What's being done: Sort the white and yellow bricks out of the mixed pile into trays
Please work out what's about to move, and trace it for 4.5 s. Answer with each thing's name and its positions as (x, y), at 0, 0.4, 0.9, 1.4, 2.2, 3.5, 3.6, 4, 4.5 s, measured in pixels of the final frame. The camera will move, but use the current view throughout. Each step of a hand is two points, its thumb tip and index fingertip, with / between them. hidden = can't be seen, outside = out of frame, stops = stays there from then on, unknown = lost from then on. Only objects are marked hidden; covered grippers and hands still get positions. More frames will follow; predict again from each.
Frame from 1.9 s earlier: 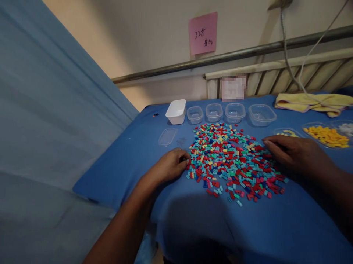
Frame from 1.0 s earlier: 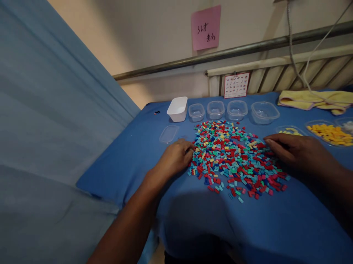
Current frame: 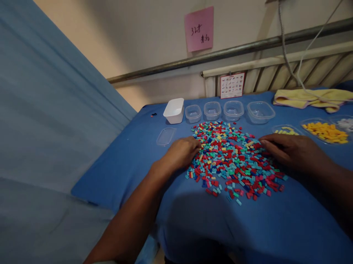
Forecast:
few pale yellow bricks: hidden (202, 145) hidden hidden (191, 148) (190, 155) (194, 159) (205, 157) (223, 154)
left hand: (199, 150)/(200, 152) (200, 147)/(202, 148) (196, 150)/(198, 150) (195, 152)/(196, 156) (192, 151)/(194, 149) (190, 158)/(194, 159) (192, 161)/(194, 163) (196, 164)/(194, 167) (222, 157)/(224, 155)
right hand: (262, 144)/(259, 143) (263, 144)/(258, 143) (262, 144)/(259, 144) (262, 144)/(258, 144) (216, 170)/(208, 169) (220, 155)/(221, 153) (220, 156)/(221, 153) (219, 159)/(219, 157) (219, 161)/(216, 152)

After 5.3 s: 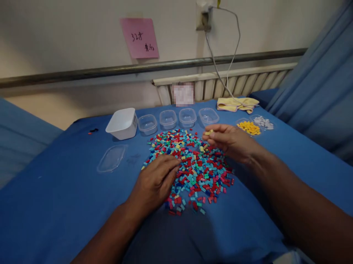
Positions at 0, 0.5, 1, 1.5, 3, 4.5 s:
pile of mixed coloured bricks: (191, 168) (191, 168) (191, 168) (191, 168) (191, 169) (185, 172)
few pale yellow bricks: (209, 133) (236, 130) hidden hidden hidden hidden
left hand: (177, 170)/(183, 163) (178, 172)/(183, 166) (175, 170)/(180, 164) (165, 158)/(167, 154) (199, 186)/(197, 162) (177, 160)/(182, 156)
right hand: (207, 135)/(207, 130) (238, 131)/(233, 127) (209, 159)/(200, 162) (229, 135)/(223, 134) (232, 133)/(230, 132) (194, 172)/(189, 168)

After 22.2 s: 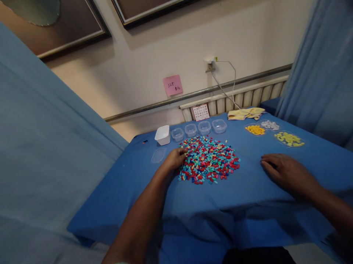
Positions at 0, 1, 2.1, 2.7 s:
left hand: (186, 156)/(188, 155) (182, 162)/(187, 162) (212, 144)/(213, 146) (201, 139)/(203, 135)
right hand: (262, 164)/(260, 163) (261, 164)/(260, 163) (213, 138)/(209, 143) (216, 140)/(215, 138)

